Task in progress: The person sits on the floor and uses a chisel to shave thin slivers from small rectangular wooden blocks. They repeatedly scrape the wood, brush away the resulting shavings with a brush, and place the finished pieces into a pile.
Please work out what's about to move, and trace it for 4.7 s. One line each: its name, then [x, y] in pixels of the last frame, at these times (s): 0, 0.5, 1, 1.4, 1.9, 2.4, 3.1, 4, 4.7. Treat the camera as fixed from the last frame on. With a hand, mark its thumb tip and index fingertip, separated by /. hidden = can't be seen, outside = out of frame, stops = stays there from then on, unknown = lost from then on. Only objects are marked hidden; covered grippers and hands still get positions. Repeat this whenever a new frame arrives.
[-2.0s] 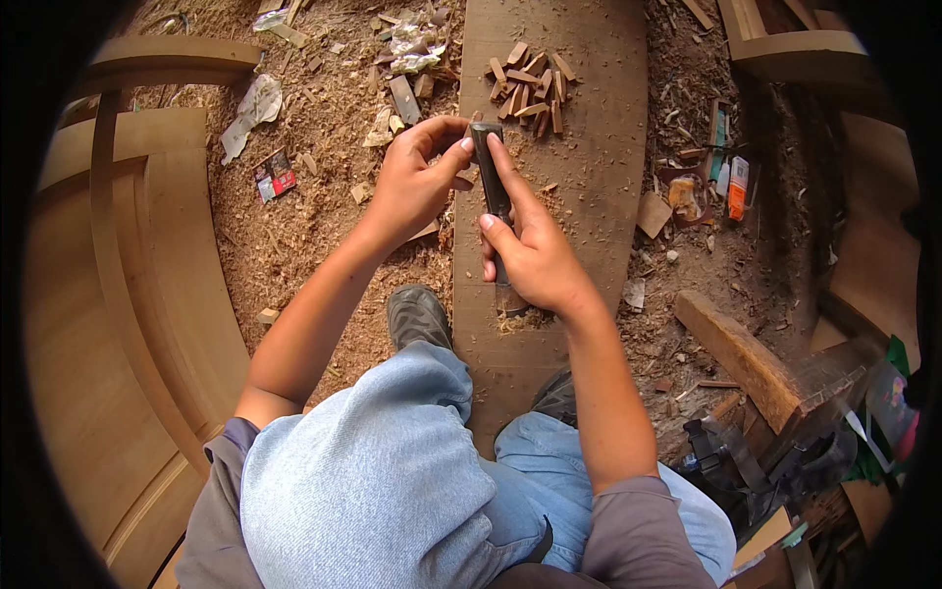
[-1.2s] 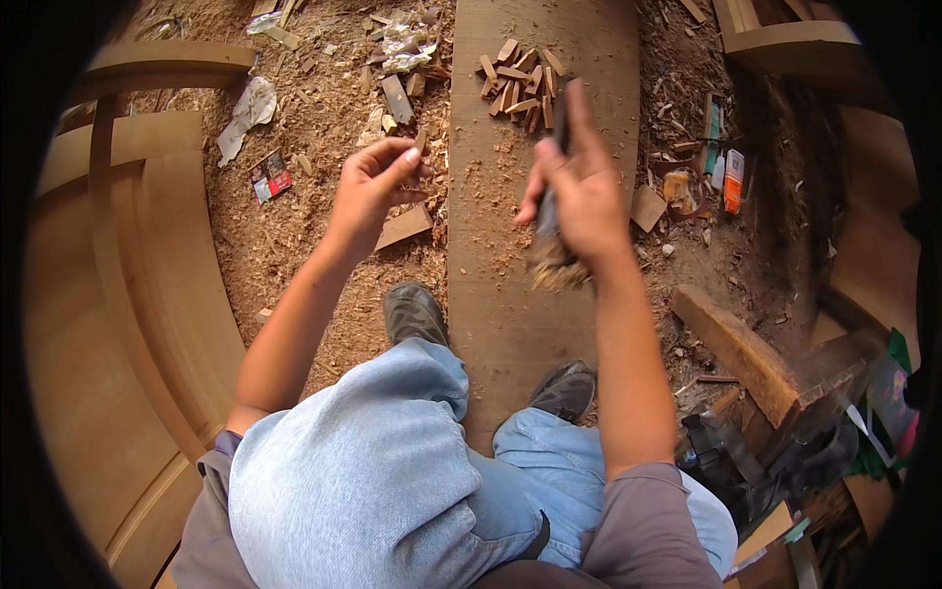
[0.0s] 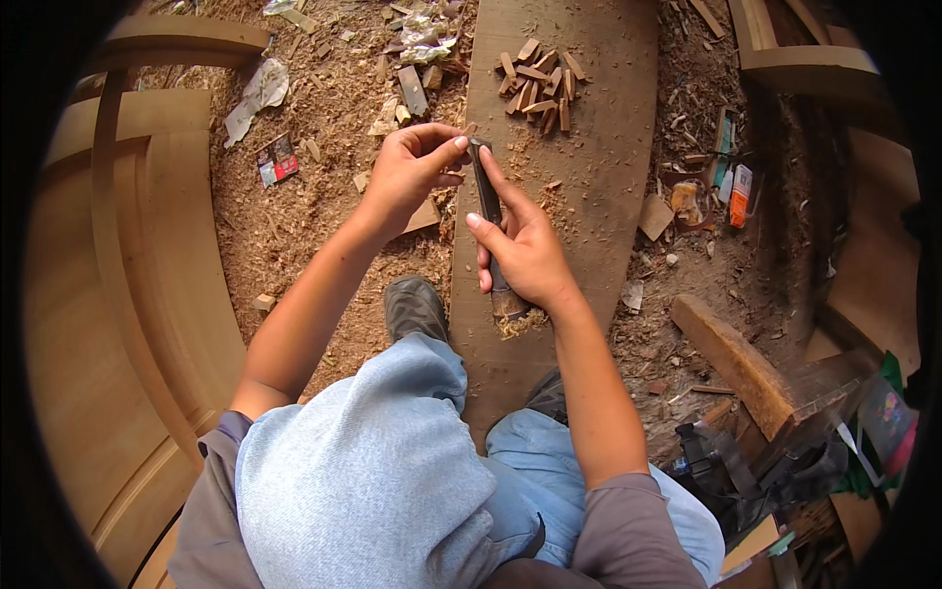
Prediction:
chisel with frayed wooden handle: [493, 221] [632, 183] [546, 219] [608, 208] [635, 169] [651, 179] [587, 193] [571, 197] [561, 197]
small thin wooden piece: [469, 135] [426, 148] [467, 166] [478, 184] [478, 190] [484, 200] [514, 202] stops
left hand: [461, 143]/[466, 143] [436, 162]/[436, 164] [475, 180]/[467, 167] [480, 190]/[475, 180] [477, 196]/[478, 182] [485, 198]/[484, 189] [505, 200]/[507, 195] [505, 203]/[502, 199] [504, 205]/[502, 202]
right hand: [471, 226]/[483, 156] [637, 134]/[676, 106] [521, 246]/[557, 180] [627, 187]/[587, 150] [596, 176]/[606, 168] [630, 168]/[640, 145] [619, 180]/[575, 172] [594, 188]/[554, 180] [582, 185]/[546, 180]

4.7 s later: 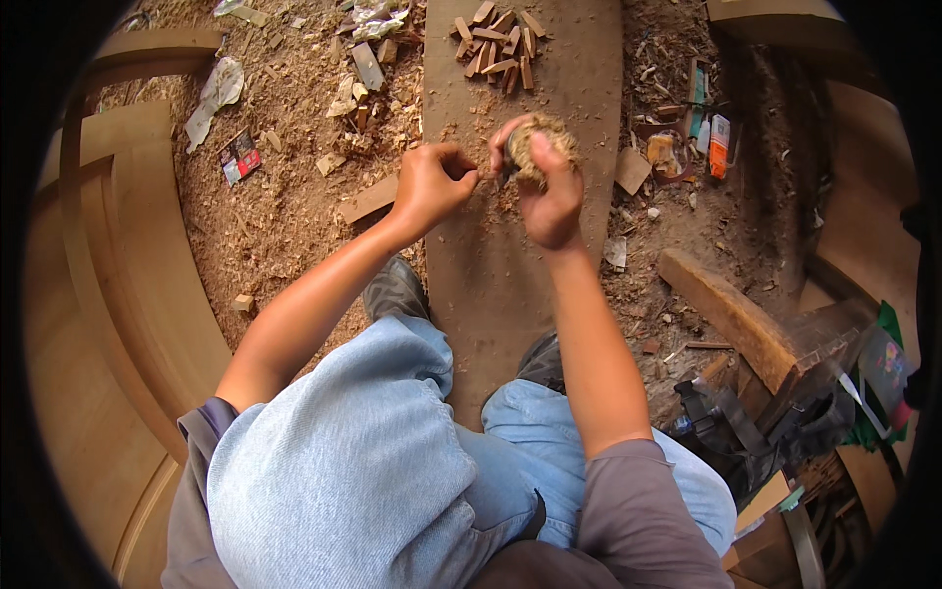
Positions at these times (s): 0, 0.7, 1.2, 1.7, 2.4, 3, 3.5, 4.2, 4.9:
chisel with frayed wooden handle: [527, 152] [541, 144] [592, 200] [548, 195] [485, 151] [475, 147] [489, 167] [676, 110] [495, 176]
small thin wooden piece: [478, 169] [474, 166] [455, 144] [455, 119] [442, 70] [428, 67] [391, 65] [392, 150] [428, 123]
left hand: [472, 171]/[470, 168] [473, 168]/[466, 164] [444, 150]/[447, 146] [444, 131]/[453, 125] [437, 90]/[437, 81] [425, 95]/[424, 94] [378, 90]/[381, 85] [404, 160]/[401, 157] [421, 151]/[423, 147]
right hand: [548, 137]/[510, 137] [555, 129]/[521, 117] [608, 205]/[620, 208] [535, 221]/[545, 216] [469, 156]/[482, 94] [472, 155]/[468, 96] [481, 148]/[497, 81] [701, 78]/[704, 49] [521, 122]/[522, 95]

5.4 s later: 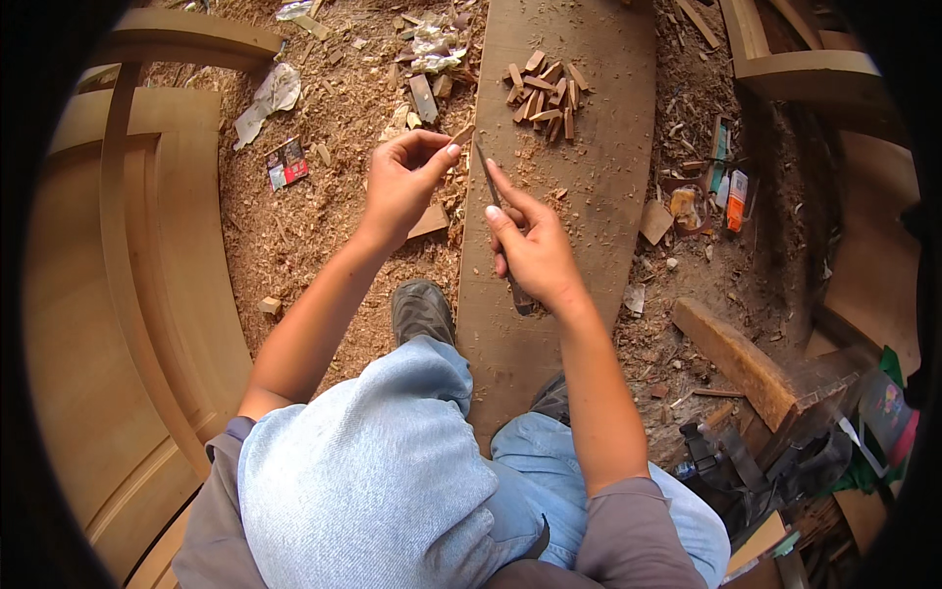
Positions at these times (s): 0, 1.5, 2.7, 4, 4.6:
chisel with frayed wooden handle: [500, 221] [575, 218] [499, 217] [504, 226] [494, 256]
small thin wooden piece: [461, 137] [452, 157] [466, 142] [470, 156] [479, 190]
left hand: [456, 154]/[454, 149] [443, 173]/[442, 165] [457, 152]/[459, 150] [463, 163]/[465, 164] [476, 194]/[474, 198]
right hand: [488, 217]/[490, 168] [571, 179]/[580, 150] [491, 216]/[490, 173] [492, 222]/[493, 180] [485, 248]/[493, 205]

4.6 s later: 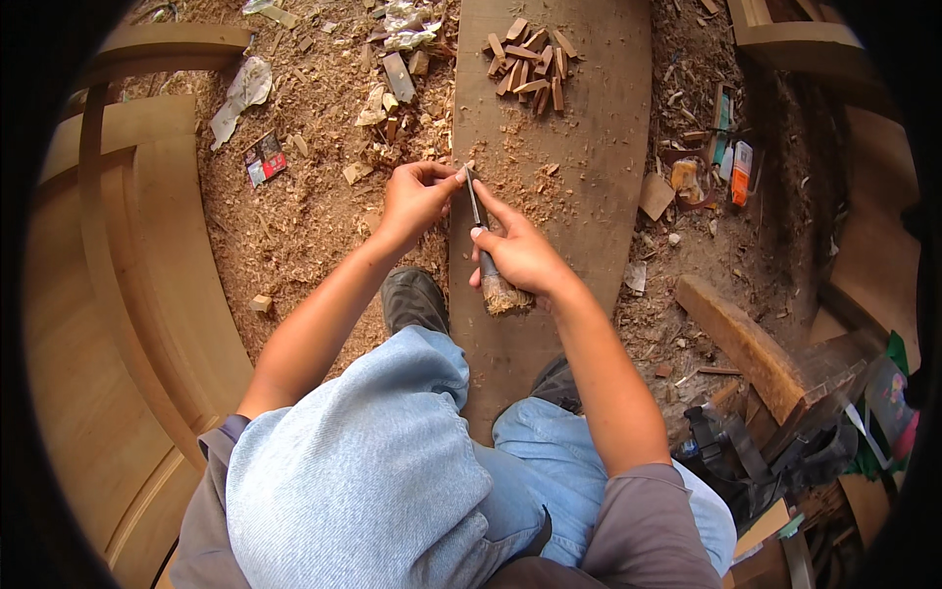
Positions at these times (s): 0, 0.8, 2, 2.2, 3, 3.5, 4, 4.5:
chisel with frayed wooden handle: [483, 240] [477, 200] [481, 198] [477, 193] [490, 225] [477, 196] [485, 209] [594, 190]
small thin wooden piece: [465, 169] [458, 176] [464, 180] [460, 177] [466, 177] [459, 181] [442, 197] [469, 172]
left hand: [462, 174]/[460, 178] [458, 178]/[457, 183] [462, 180]/[461, 183] [462, 176]/[461, 179] [464, 185]/[460, 185] [462, 180]/[460, 184] [441, 209]/[439, 209] [468, 185]/[461, 173]
right hand: [473, 232]/[480, 185] [476, 239]/[472, 182] [482, 231]/[478, 177] [478, 223]/[479, 166] [488, 234]/[493, 179] [477, 228]/[480, 178] [486, 239]/[495, 176] [606, 171]/[557, 144]

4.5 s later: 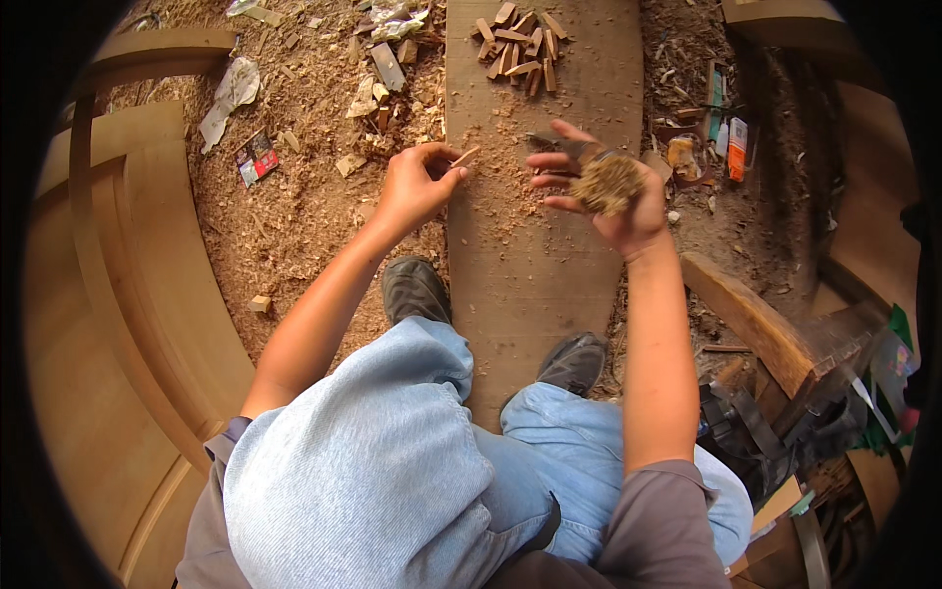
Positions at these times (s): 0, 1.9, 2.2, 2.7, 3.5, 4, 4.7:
chisel with frayed wooden handle: [592, 168] [544, 167] [553, 158] [539, 157] [535, 161] [527, 159] [535, 157]
small thin wooden piece: [464, 158] [496, 184] stops
left hand: [463, 170]/[456, 159] [486, 192]/[487, 188] stops
right hand: [603, 148]/[552, 124] [527, 152]/[527, 133] [543, 146]/[534, 128] [530, 147]/[524, 130] [538, 145]/[524, 133] [525, 151]/[513, 137] [536, 142]/[520, 127]

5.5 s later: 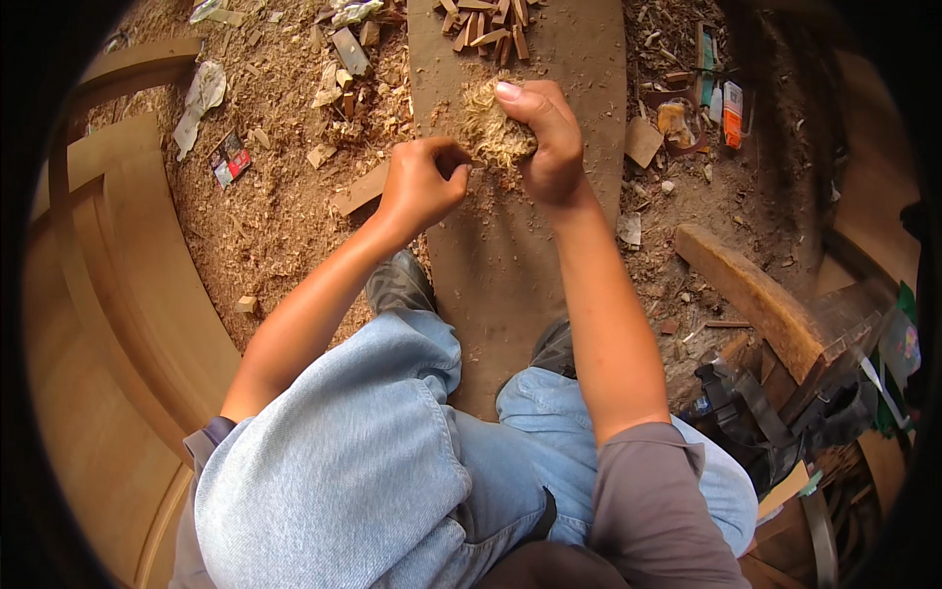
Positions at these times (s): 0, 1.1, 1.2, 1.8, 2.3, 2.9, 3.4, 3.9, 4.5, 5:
chisel with frayed wooden handle: [499, 128] [500, 134] [500, 132] [505, 136] [499, 135] [484, 135] [483, 132] [499, 127] [585, 132] [556, 145]
small thin wooden piece: hidden [473, 162] [472, 162] [471, 161] [472, 161] [463, 161] [465, 161] [477, 160] [456, 127] [441, 107]
right hand: [503, 112]/[488, 101] [502, 110]/[488, 110] [500, 115]/[489, 112] [494, 113]/[478, 114] [489, 123]/[474, 112] [483, 112]/[473, 105] [482, 110]/[470, 105] [513, 103]/[493, 100] [637, 82]/[588, 102] [592, 180]/[563, 117]

